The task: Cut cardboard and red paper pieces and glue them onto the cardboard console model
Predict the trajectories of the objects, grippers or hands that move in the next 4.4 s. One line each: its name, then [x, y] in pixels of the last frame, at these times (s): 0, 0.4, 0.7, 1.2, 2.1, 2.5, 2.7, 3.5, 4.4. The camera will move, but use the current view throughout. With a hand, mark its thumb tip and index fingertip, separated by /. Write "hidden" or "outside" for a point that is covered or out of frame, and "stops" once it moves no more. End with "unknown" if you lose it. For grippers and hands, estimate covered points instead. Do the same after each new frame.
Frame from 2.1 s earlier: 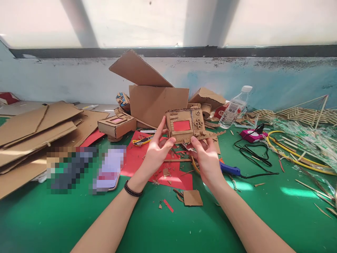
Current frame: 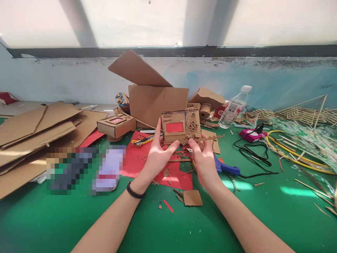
right hand: [189, 138]/[195, 134] [187, 139]/[194, 134] [186, 140]/[196, 133] [191, 137]/[195, 134] [197, 134]/[195, 136] [194, 135]/[196, 134] [196, 136]/[196, 135] [185, 140]/[195, 135] [185, 139]/[195, 135]

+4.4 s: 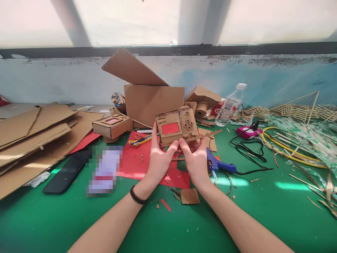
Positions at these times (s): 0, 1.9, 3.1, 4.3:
right hand: [181, 138]/[191, 134] [198, 133]/[189, 134] [192, 133]/[190, 136] [188, 135]/[192, 132]

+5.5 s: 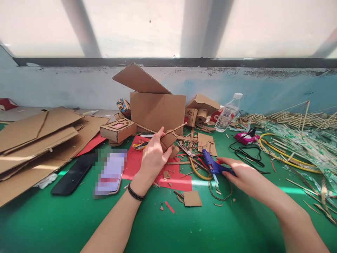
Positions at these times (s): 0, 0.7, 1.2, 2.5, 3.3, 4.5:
cardboard console model with red screen: [168, 143] [168, 142] [168, 142] [162, 137] stops
blue hot glue gun: [214, 165] [228, 161] stops
scissors with red and yellow handles: [196, 162] [196, 162] [193, 161] [182, 165] [184, 166] [194, 163]
left hand: [169, 147]/[163, 130] [168, 148]/[167, 132] [169, 148]/[167, 133] [167, 147]/[178, 138] [169, 150]/[179, 141] [166, 145]/[169, 131]
right hand: [222, 168]/[215, 159] [244, 166]/[232, 157] [200, 164]/[201, 162] [194, 165]/[191, 174] [187, 162]/[191, 173] [201, 167]/[204, 166]

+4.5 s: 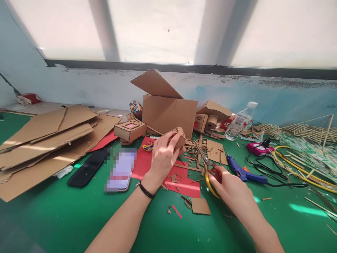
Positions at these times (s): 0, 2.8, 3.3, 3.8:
cardboard console model with red screen: [175, 140] [179, 137] [182, 139] [185, 139]
left hand: [177, 148]/[181, 135] [179, 145]/[170, 131] [176, 140]/[166, 132] [176, 138]/[169, 136]

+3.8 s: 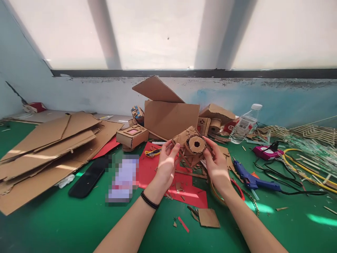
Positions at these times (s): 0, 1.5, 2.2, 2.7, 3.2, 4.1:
cardboard console model with red screen: [190, 145] [192, 143] [200, 148] [205, 148] [191, 137] [193, 138]
left hand: [179, 144]/[173, 141] [176, 144]/[173, 146] [202, 167]/[206, 152] [188, 147]/[186, 141] [186, 148]/[176, 139] [193, 154]/[177, 141]
right hand: [204, 149]/[202, 139] [206, 147]/[211, 136] [213, 144]/[217, 144] [220, 146]/[225, 139] [216, 143]/[215, 137] [196, 152]/[207, 138]

